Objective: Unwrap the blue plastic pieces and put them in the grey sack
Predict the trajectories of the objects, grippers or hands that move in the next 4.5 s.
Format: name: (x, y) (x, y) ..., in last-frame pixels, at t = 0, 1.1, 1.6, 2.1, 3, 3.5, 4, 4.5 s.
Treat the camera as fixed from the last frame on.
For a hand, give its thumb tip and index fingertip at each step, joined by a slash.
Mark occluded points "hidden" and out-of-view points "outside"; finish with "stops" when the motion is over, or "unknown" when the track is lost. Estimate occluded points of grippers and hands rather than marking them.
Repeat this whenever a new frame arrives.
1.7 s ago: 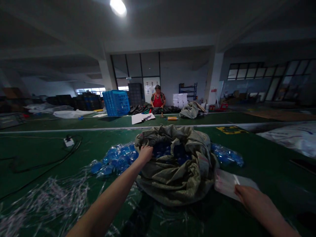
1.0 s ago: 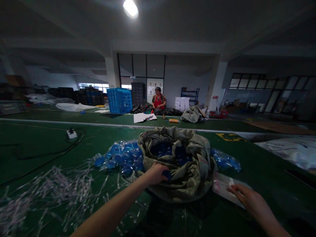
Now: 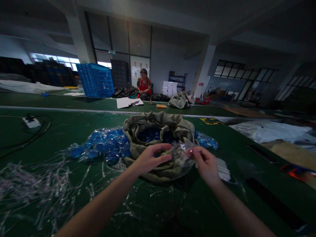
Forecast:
blue oval plastic piece: hidden (155, 156) (155, 156) (155, 156) (155, 156) (155, 158) (150, 142) (150, 144)
small clear plastic bag: (180, 154) (154, 145) (155, 145) (151, 140) (150, 142) (140, 146) (146, 152) (147, 149)
left hand: (170, 156)/(172, 148) (157, 149)/(152, 145) (154, 150)/(152, 154) (149, 143)/(147, 149) (142, 143)/(140, 152) (137, 140)/(133, 145) (142, 146)/(141, 148) (144, 144)/(142, 149)
right hand: (192, 148)/(187, 152) (161, 141)/(164, 138) (159, 144)/(159, 141) (158, 144)/(159, 147) (160, 145)/(162, 151) (154, 160)/(158, 159) (154, 140)/(151, 142) (149, 148)/(149, 142)

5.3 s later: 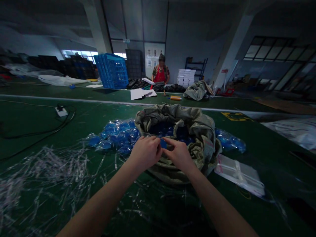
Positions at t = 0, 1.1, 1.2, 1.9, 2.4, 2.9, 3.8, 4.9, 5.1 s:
blue oval plastic piece: (163, 143) (162, 136) (161, 137) (161, 137) (158, 131) (163, 133) (162, 146) (159, 145) (162, 148)
small clear plastic bag: (162, 145) (159, 136) (159, 136) (161, 137) (163, 129) (165, 132) (163, 140) stops
left hand: (160, 147)/(159, 148) (151, 129)/(151, 127) (155, 133)/(155, 128) (161, 136)/(158, 131) (157, 129)/(154, 128) (160, 132)/(158, 131) (160, 133)/(160, 134) (152, 129)/(152, 131) (154, 129)/(154, 132)
right hand: (162, 149)/(160, 138) (164, 142)/(165, 134) (164, 143)/(165, 134) (165, 142)/(167, 136) (167, 137)/(168, 136) (174, 134)/(174, 137) (170, 140)/(172, 143) (171, 140)/(174, 142) (175, 134)/(176, 137)

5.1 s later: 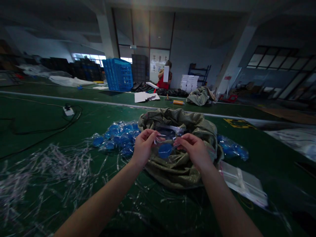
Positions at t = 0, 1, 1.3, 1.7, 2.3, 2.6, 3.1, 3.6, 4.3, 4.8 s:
blue oval plastic piece: (165, 151) (167, 158) (162, 164) (164, 153) (172, 151) (167, 146) (167, 144) (168, 143) (170, 140) (173, 139)
small clear plastic bag: (166, 144) (167, 154) (162, 160) (165, 145) (173, 140) (168, 138) (168, 141) (167, 141) (169, 140) (172, 139)
left hand: (158, 132)/(157, 135) (167, 145)/(169, 144) (163, 142)/(165, 143) (132, 121)/(134, 122) (165, 141)/(167, 141) (162, 135)/(163, 138) (161, 134)/(162, 136) (160, 133)/(160, 138) (163, 138)/(161, 142) (164, 140)/(163, 145)
right hand: (177, 138)/(178, 141) (169, 147)/(164, 147) (167, 148)/(162, 148) (174, 141)/(172, 138) (185, 134)/(183, 132) (180, 135)/(180, 133) (178, 139)/(178, 137) (179, 139)/(177, 138) (181, 137)/(180, 137) (184, 136)/(183, 135)

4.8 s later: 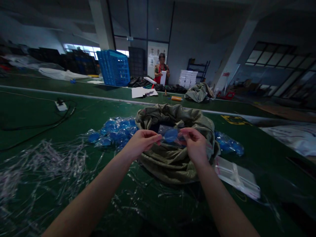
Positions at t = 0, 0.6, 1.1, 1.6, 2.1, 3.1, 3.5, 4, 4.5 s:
blue oval plastic piece: (171, 136) (172, 136) (167, 133) (166, 132) (167, 133) (168, 134) (167, 135) (168, 134) (169, 138)
left hand: (163, 136)/(161, 141) (166, 139)/(161, 144) (164, 137)/(165, 134) (164, 137)/(164, 134) (165, 139)/(165, 135) (165, 139)/(166, 139) (168, 139)/(166, 141) (167, 139)/(165, 142) (167, 143)/(168, 144)
right hand: (183, 132)/(181, 131) (185, 131)/(183, 131) (178, 133)/(177, 128) (174, 136)/(172, 139) (177, 135)/(177, 137) (175, 137)/(175, 135) (173, 139)/(173, 136) (174, 138)/(176, 133) (178, 139)/(177, 136)

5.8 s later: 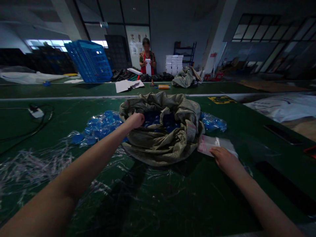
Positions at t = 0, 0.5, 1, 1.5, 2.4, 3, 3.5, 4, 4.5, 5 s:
blue oval plastic piece: hidden (146, 124) (158, 145) (156, 144) (150, 140) (150, 140) (150, 140) (152, 140) (154, 140) (138, 121)
small clear plastic bag: (213, 145) (215, 147) (213, 149) (163, 137) (146, 124) (143, 128) (140, 127) (139, 132) (130, 128) (140, 130)
right hand: (215, 155)/(208, 153) (214, 152)/(212, 153) (224, 145)/(223, 142) (173, 127)/(172, 127) (153, 120)/(155, 120) (149, 125)/(148, 124) (148, 129)/(146, 124) (145, 131)/(141, 126) (158, 142)/(156, 138) (138, 125)/(139, 127)

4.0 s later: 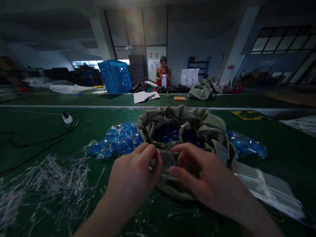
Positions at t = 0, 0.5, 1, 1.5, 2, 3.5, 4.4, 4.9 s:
blue oval plastic piece: (176, 165) (175, 163) (170, 147) (169, 147) (167, 146) (167, 142) (164, 143) (164, 143)
small clear plastic bag: (167, 159) (151, 147) (163, 152) (166, 148) (167, 147) (160, 131) (158, 133) (156, 132)
left hand: (158, 155)/(155, 160) (147, 141)/(145, 144) (157, 147)/(156, 149) (160, 151)/(159, 153) (163, 151)/(160, 152) (164, 149)/(160, 142) (162, 143)/(157, 146) (160, 144)/(157, 146)
right hand: (177, 161)/(171, 153) (180, 166)/(177, 160) (170, 154)/(167, 153) (171, 155)/(167, 141) (168, 152)/(168, 141) (171, 147)/(170, 137) (172, 148)/(167, 139) (169, 150)/(168, 140)

